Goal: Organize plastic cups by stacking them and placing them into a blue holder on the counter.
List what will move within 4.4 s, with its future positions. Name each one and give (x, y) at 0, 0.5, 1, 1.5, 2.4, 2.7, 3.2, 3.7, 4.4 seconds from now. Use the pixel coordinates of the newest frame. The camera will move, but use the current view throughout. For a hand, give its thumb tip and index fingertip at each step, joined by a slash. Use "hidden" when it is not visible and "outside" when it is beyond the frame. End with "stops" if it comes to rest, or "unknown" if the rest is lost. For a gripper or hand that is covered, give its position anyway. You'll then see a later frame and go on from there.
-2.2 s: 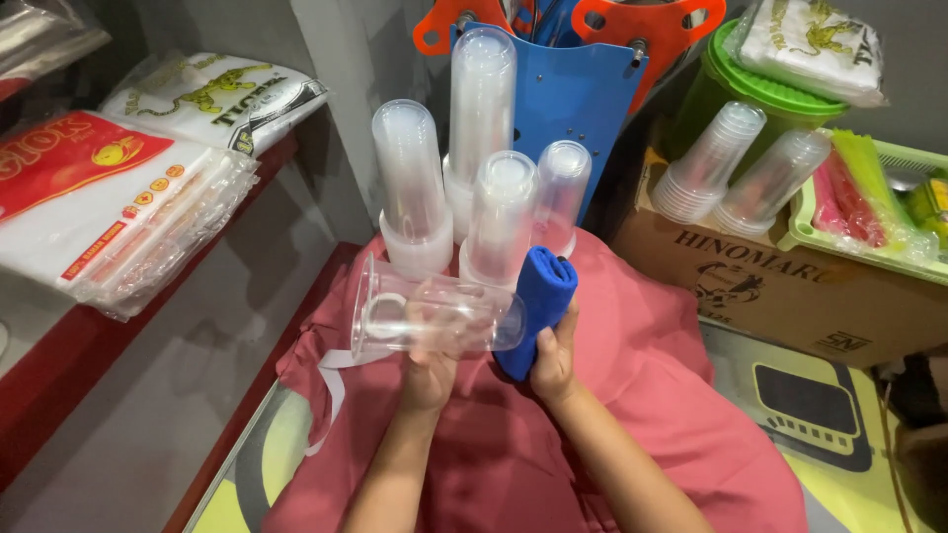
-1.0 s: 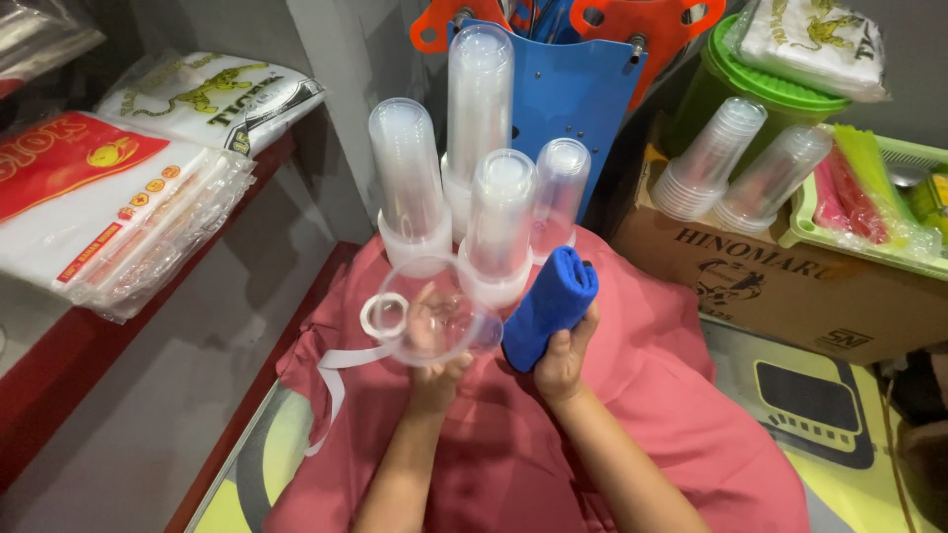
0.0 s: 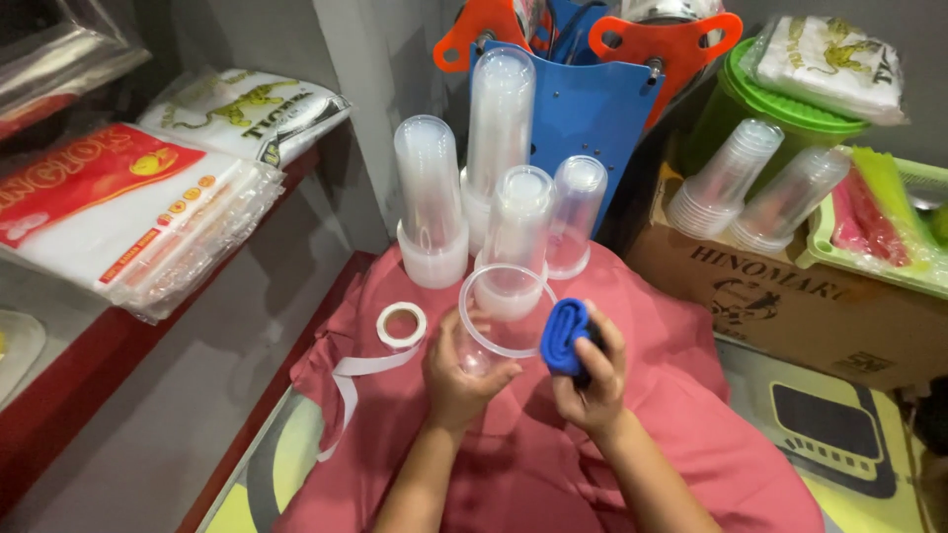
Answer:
single clear plastic cup: (499, 321) (498, 329) (512, 345) (534, 358) (522, 365) (530, 364) (535, 357) (527, 354) (536, 365)
blue zippered fabric pouch: (567, 339) (567, 330) (580, 326) (583, 313) (538, 358) (546, 338) (576, 370) (567, 373) (553, 382)
left hand: (528, 367)/(470, 302) (518, 385)/(483, 313) (499, 397)/(520, 323) (517, 414)/(531, 334) (531, 390)/(515, 364) (522, 405)/(528, 331) (557, 398)/(512, 320) (556, 384)/(506, 323) (562, 394)/(514, 334)
right hand: (560, 359)/(580, 344) (573, 349)/(572, 320) (589, 340)/(576, 290) (613, 326)/(553, 291) (559, 366)/(512, 343) (558, 342)/(520, 323) (617, 386)/(568, 364) (617, 406)/(559, 368) (581, 401)/(537, 369)

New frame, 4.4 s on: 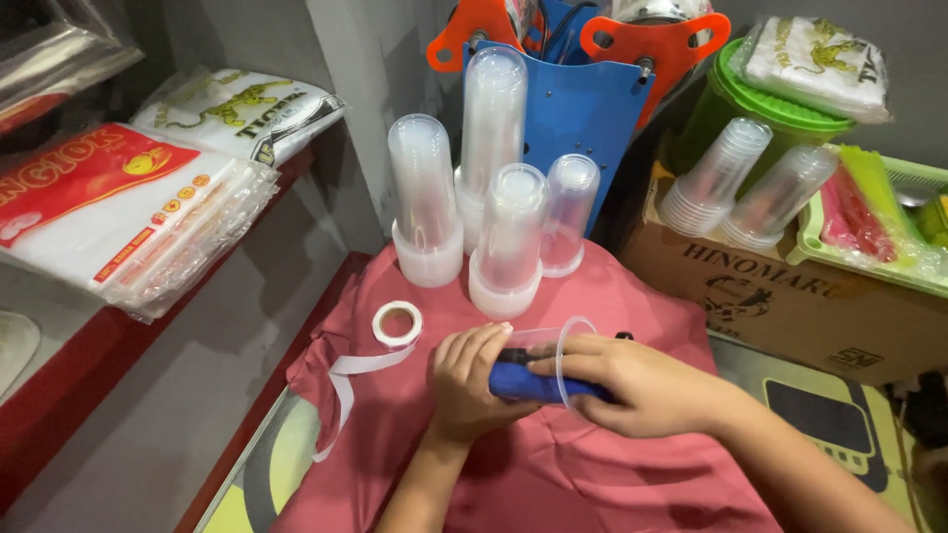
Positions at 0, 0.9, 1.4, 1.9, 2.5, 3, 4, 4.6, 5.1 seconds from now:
single clear plastic cup: (529, 364) (525, 331) (452, 349) (449, 353) (445, 356) (452, 336) (449, 339) (448, 333) (446, 344)
blue zippered fabric pouch: (545, 381) (525, 337) (434, 342) (432, 348) (438, 353) (438, 327) (444, 334) (438, 331) (444, 342)
left hand: (555, 393)/(507, 334) (438, 360)/(409, 297) (381, 331)/(427, 296) (378, 337)/(423, 301) (376, 346)/(436, 302) (393, 347)/(465, 304) (415, 345)/(453, 311) (431, 339)/(443, 298) (437, 366)/(429, 327)
right hand: (573, 399)/(530, 369) (569, 382)/(560, 336) (497, 407)/(441, 367) (487, 400)/(442, 362) (484, 382)/(465, 351) (471, 387)/(460, 368) (484, 365)/(467, 329) (482, 394)/(456, 338) (488, 369)/(467, 332)

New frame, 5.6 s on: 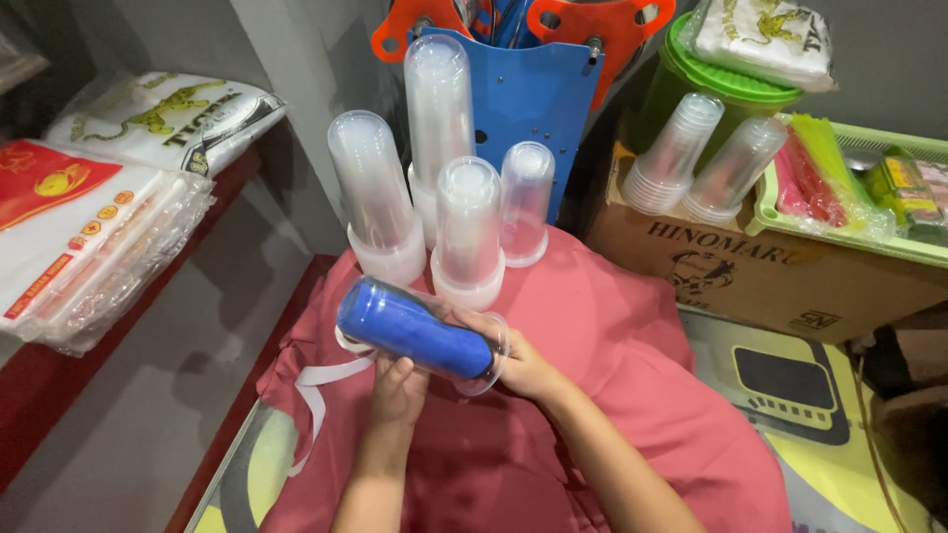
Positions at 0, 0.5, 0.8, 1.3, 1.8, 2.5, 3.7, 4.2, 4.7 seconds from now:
left hand: (410, 357)/(399, 315) (417, 353)/(397, 311) (424, 351)/(403, 310) (430, 365)/(411, 312) (440, 356)/(418, 306) (430, 360)/(414, 305) (451, 377)/(443, 308) (455, 376)/(437, 315) (454, 378)/(428, 316)
right hand: (467, 356)/(451, 307) (469, 359)/(459, 313) (456, 377)/(443, 335) (466, 370)/(450, 324) (469, 362)/(456, 328) (468, 363)/(454, 327) (470, 378)/(452, 339) (473, 379)/(452, 343) (477, 375)/(459, 337)

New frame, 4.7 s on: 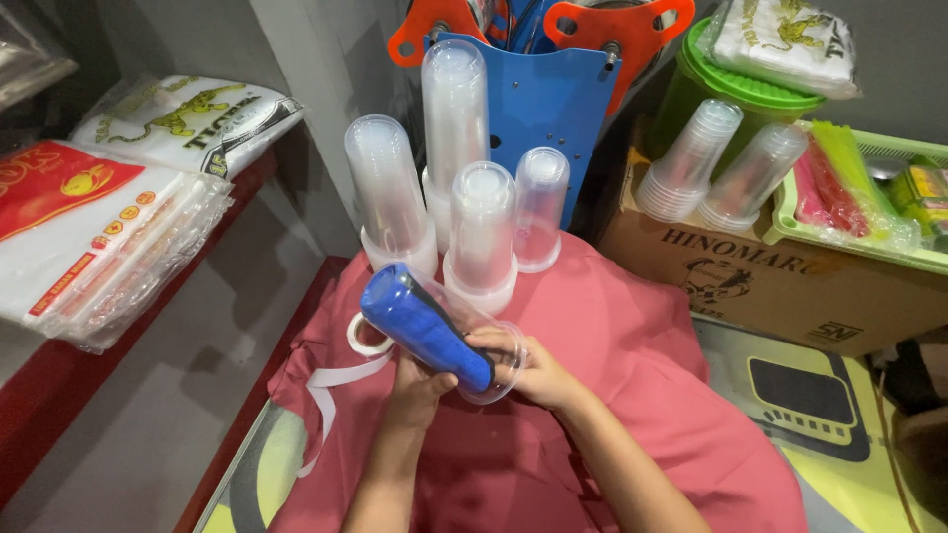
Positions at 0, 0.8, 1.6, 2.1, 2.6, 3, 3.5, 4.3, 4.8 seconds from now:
single clear plastic cup: (441, 330) (451, 325) (454, 325) (459, 322) (460, 319) (462, 318) (460, 322) (450, 325) (446, 323)
blue zippered fabric pouch: (427, 327) (436, 322) (441, 321) (446, 318) (446, 317) (449, 315) (447, 318) (440, 327) (466, 365)
left hand: (463, 377)/(438, 315) (457, 368)/(436, 315) (452, 367)/(440, 322) (443, 368)/(435, 303) (457, 363)/(446, 313) (460, 366)/(445, 303) (457, 367)/(450, 321) (465, 365)/(457, 314) (447, 368)/(451, 313)
right hand: (486, 374)/(469, 337) (488, 365)/(475, 330) (488, 365)/(474, 328) (497, 362)/(479, 324) (496, 361)/(480, 322) (495, 360)/(479, 321) (492, 363)/(475, 327) (508, 368)/(482, 333) (512, 399)/(507, 379)

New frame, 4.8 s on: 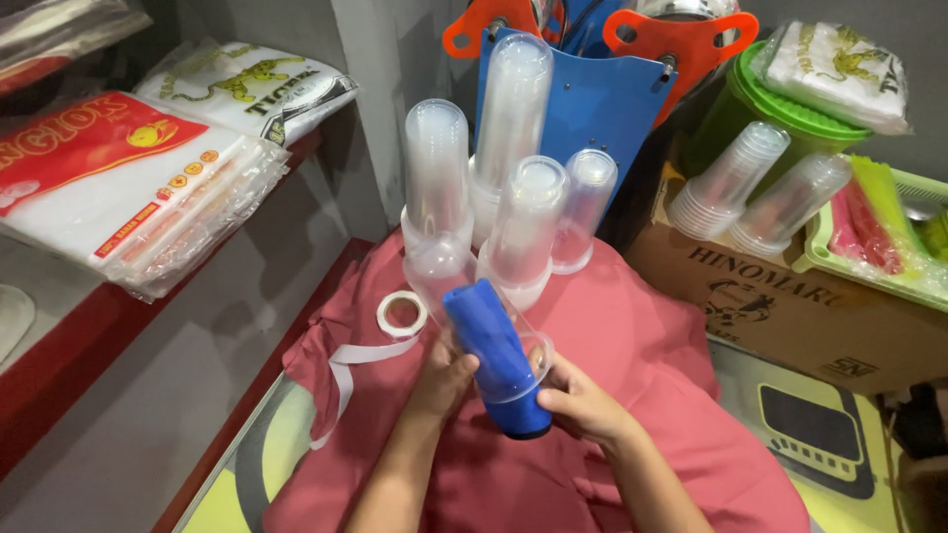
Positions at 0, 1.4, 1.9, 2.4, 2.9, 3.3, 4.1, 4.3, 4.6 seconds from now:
single clear plastic cup: (477, 315) (448, 302) (475, 314) (495, 325) (516, 340) (512, 335) (526, 344) (530, 337) (517, 320)
blue zippered fabric pouch: (496, 358) (567, 331) (580, 334) (562, 317) (568, 303) (545, 312) (565, 301) (577, 273) (616, 288)
left hand: (476, 359)/(481, 307) (446, 348)/(454, 281) (470, 352)/(456, 281) (482, 355)/(481, 287) (524, 381)/(507, 302) (523, 366)/(503, 293) (552, 379)/(527, 297) (545, 379)/(521, 300) (538, 359)/(498, 287)
right hand: (541, 396)/(534, 377) (560, 328)/(579, 326) (566, 322)/(557, 317) (575, 350)/(575, 296) (578, 332)/(595, 275) (542, 350)/(553, 298) (565, 323)/(535, 292) (574, 292)/(553, 256) (613, 301)/(599, 263)

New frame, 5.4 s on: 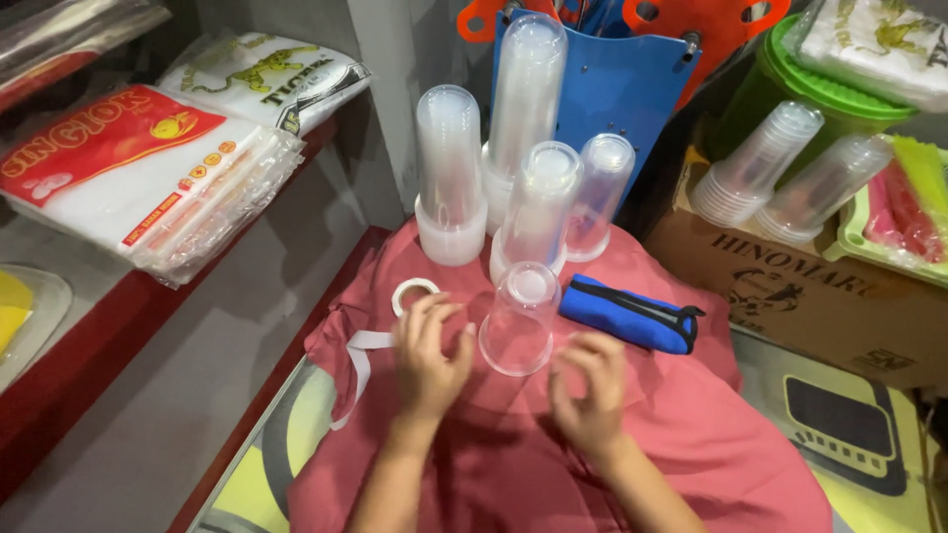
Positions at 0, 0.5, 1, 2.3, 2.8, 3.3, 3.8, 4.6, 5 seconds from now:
small round pink sticker: hidden hidden hidden hidden hidden hidden (410, 325) (412, 339) (421, 364)
left hand: (469, 324)/(460, 312) (431, 328)/(403, 324) (422, 335)/(394, 312) (419, 333)/(420, 326) (413, 333)/(416, 325) (405, 336)/(404, 326) (419, 341)/(409, 343) (389, 340)/(417, 338) (374, 351)/(412, 327)
right hand: (558, 365)/(559, 356) (438, 338)/(438, 285) (437, 331)/(428, 287) (426, 331)/(428, 319) (431, 329)/(435, 325) (438, 326)/(436, 318) (421, 327)/(425, 320) (412, 342)/(404, 325) (431, 366)/(424, 362)

